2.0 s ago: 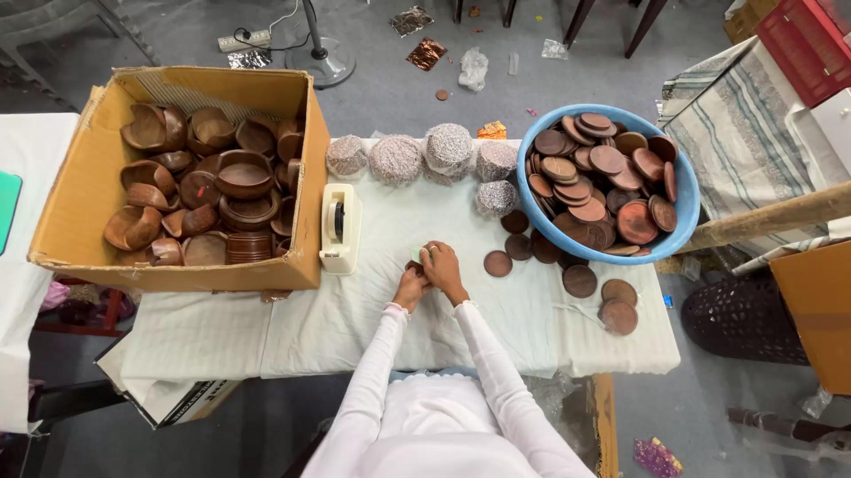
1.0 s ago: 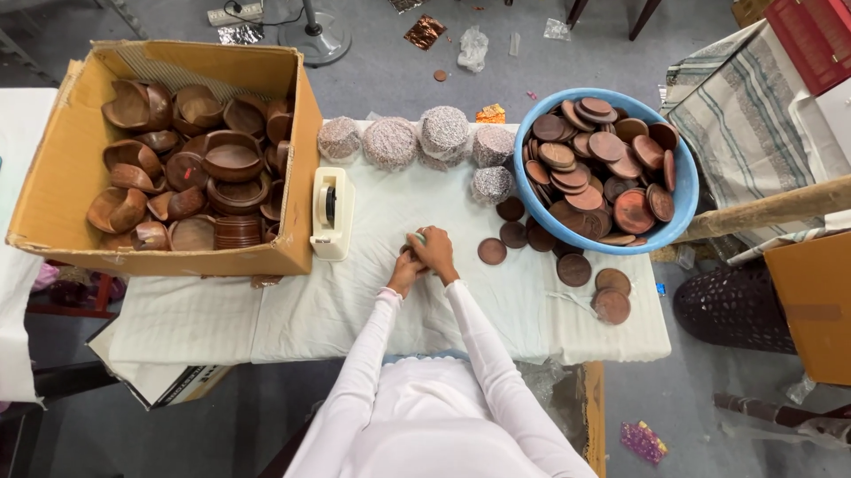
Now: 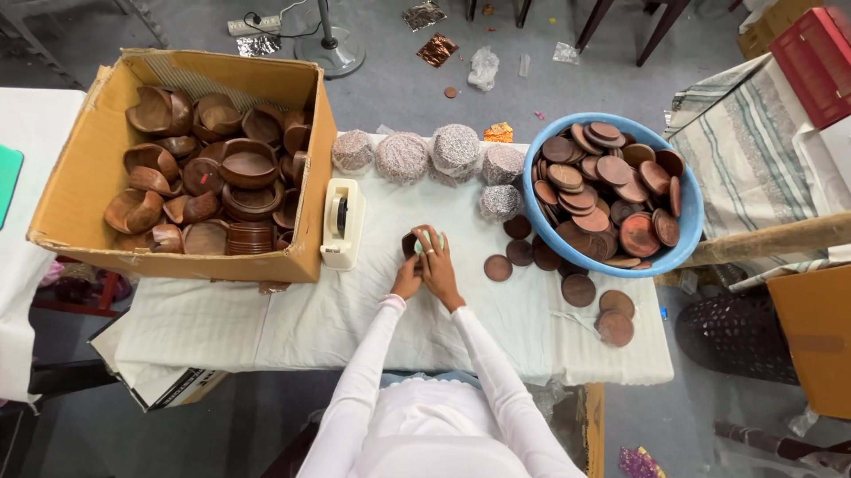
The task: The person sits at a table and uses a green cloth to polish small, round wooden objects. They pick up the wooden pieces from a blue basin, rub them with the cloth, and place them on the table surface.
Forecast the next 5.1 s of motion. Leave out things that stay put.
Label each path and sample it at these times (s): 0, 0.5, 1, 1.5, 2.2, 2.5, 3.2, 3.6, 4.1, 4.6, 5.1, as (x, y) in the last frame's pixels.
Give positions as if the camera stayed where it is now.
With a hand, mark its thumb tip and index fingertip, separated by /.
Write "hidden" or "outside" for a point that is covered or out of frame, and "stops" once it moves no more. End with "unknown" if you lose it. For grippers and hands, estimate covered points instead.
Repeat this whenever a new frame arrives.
round wooden coaster holder: (418, 246) (421, 249) (415, 257) (415, 260) (414, 264) (419, 262) (429, 264) (429, 266) (431, 260) (442, 260) (442, 258)
green cloth: (423, 244) (423, 257) (423, 269) (423, 281) (436, 251) (407, 249) (466, 271) (464, 267) (453, 255) stops
left hand: (426, 268)/(426, 250) (428, 260)/(426, 251) (429, 269)/(429, 262) (413, 283)/(400, 259) (431, 275)/(401, 252) (433, 277)/(404, 255) (426, 270)/(402, 268) (413, 262)/(408, 250) (425, 250)/(432, 233) (427, 258)/(448, 236) (427, 258)/(449, 238)
right hand: (422, 251)/(416, 228) (427, 218)/(430, 225) (427, 244)/(425, 248) (420, 296)/(429, 263) (407, 252)/(395, 241) (415, 245)/(411, 236) (471, 271)/(468, 256) (463, 266)/(470, 256) (444, 271)/(439, 260) (436, 283)/(432, 276) (429, 274)/(428, 266)

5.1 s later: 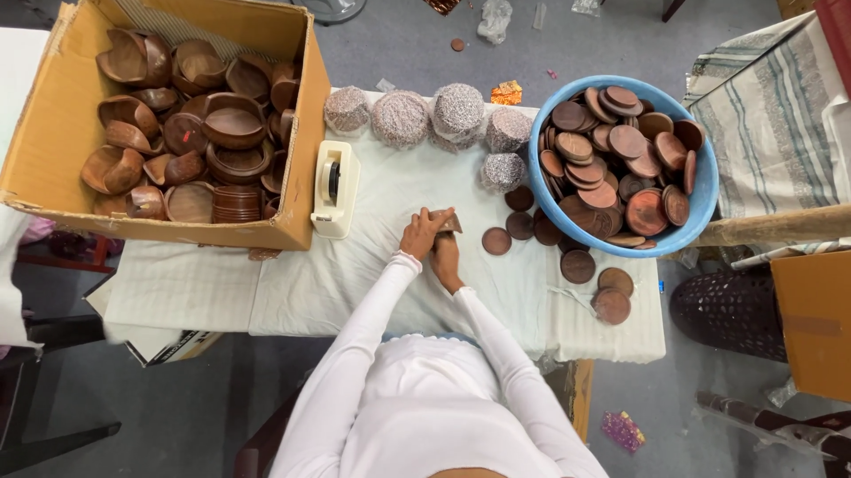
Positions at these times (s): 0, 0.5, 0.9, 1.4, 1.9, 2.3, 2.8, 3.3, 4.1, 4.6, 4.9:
green cloth: (458, 232) (459, 234) (439, 248) (447, 237) (441, 243) (447, 235) (441, 241) (441, 248) (487, 246) stops
left hand: (429, 228)/(452, 207) (421, 228)/(444, 203) (425, 231)/(447, 204) (423, 230)/(445, 203) stops
right hand: (431, 244)/(430, 235) (450, 252)/(449, 248) (434, 248)/(432, 243) (444, 245)/(443, 239) (448, 254)/(437, 244) (449, 246)/(446, 238) (449, 251)/(450, 251) (435, 256)/(437, 250) (466, 253)/(474, 237) (469, 235)/(471, 238) (552, 248)/(543, 249)

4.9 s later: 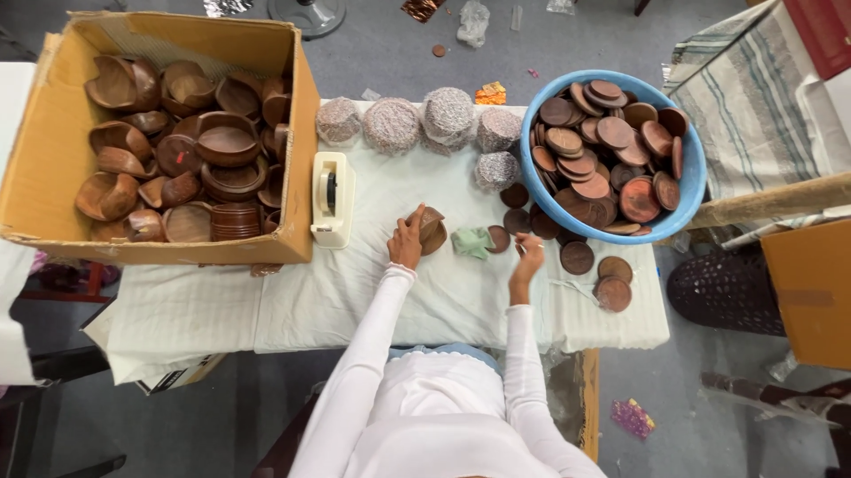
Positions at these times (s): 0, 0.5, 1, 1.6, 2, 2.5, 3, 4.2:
green cloth: (471, 242) (471, 242) (465, 238) (444, 235) (431, 233) (428, 232) (421, 242) (432, 221)
right hand: (534, 237)/(526, 238) (509, 236)/(514, 221) (463, 251)/(466, 228) (422, 251)/(425, 245) (433, 244)/(427, 237) (433, 245)/(428, 239) (412, 244)/(415, 240) (439, 234)/(432, 229)

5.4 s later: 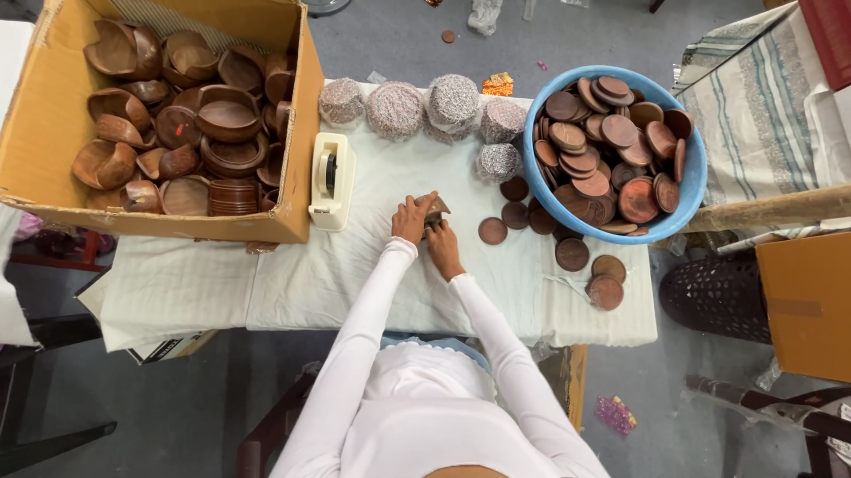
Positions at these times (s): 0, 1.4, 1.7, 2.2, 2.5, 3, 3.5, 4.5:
green cloth: (433, 219) (440, 210) (429, 226) (437, 213) (442, 215) (450, 217) (459, 220) (448, 231)
left hand: (416, 214)/(434, 189) (415, 209)/(428, 181) (416, 213)/(431, 182) (417, 209)/(431, 182) (417, 211)/(432, 183) (432, 217)/(417, 180) (419, 229)/(401, 211) (417, 228)/(417, 211)
right hand: (431, 240)/(426, 232) (446, 223)/(442, 218) (421, 227)/(423, 221) (437, 227)/(435, 222) (428, 235)/(428, 228) (426, 236)/(431, 223) (454, 219)/(457, 208) (454, 244)/(449, 243)

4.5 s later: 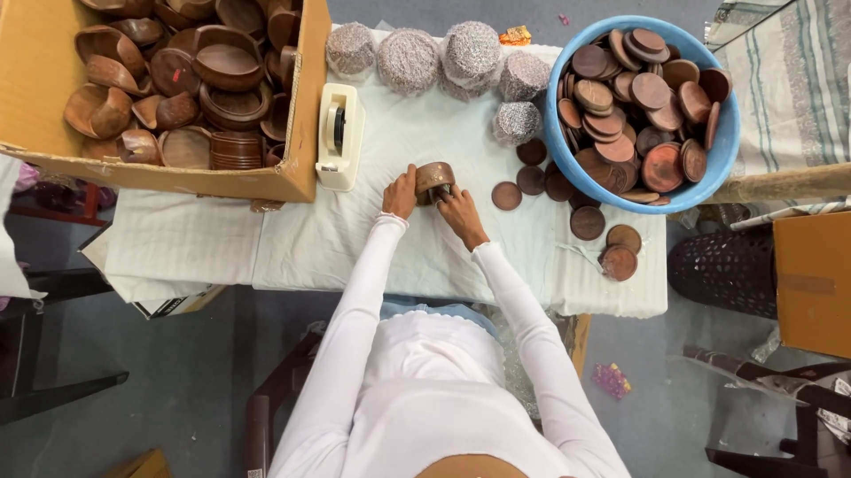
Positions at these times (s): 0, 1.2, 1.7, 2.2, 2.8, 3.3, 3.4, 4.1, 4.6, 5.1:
green cloth: (443, 193) (428, 191) (422, 196) (431, 184) (434, 183) (438, 182) (430, 185) (435, 178) (421, 189) (420, 189)
right hand: (448, 207)/(444, 205) (433, 202)/(430, 200) (415, 195)/(422, 193) (434, 199)/(432, 194) (434, 197)/(433, 196) (439, 199)/(436, 196) (432, 197)/(431, 195) (436, 195)/(433, 182) (416, 197)/(418, 188) (421, 196)/(423, 186)

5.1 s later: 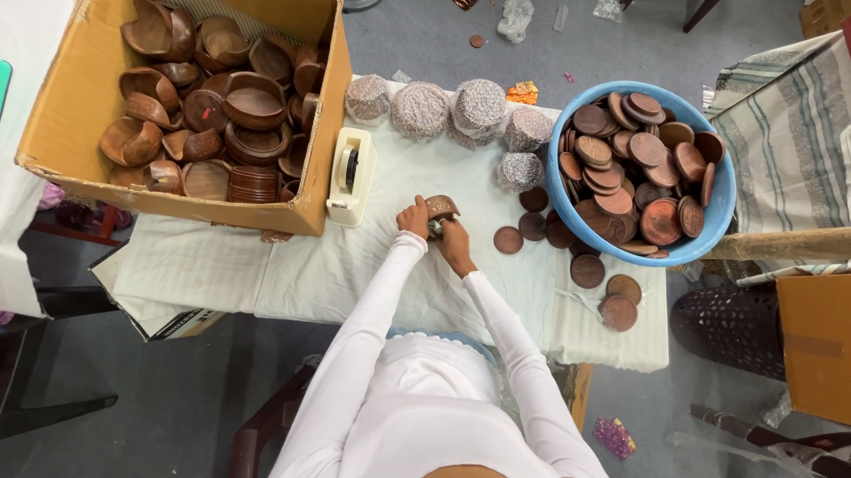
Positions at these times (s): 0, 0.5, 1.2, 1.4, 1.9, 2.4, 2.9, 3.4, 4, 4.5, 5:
green cloth: (435, 228) (447, 221) (439, 232) (439, 233) (446, 229) (449, 222) (441, 237) (442, 232) (478, 227) (434, 222) (433, 209)
left hand: (421, 217)/(418, 205) (424, 217)/(420, 204) (425, 211)/(423, 203) (424, 215)/(421, 204) (427, 210)/(426, 205) (425, 217)/(422, 206) (427, 217)/(425, 206) (428, 218)/(424, 207) (432, 229)/(412, 205) (445, 240)/(422, 191) (452, 237)/(422, 192)
right hand: (436, 236)/(438, 226) (442, 234)/(440, 230) (438, 237)/(442, 228) (435, 236)/(441, 224) (439, 243)/(439, 234) (454, 231)/(452, 226) (444, 243)/(445, 236) (439, 247)/(440, 235) (472, 223)/(478, 217) (441, 221)/(437, 216) (441, 206)/(441, 203)

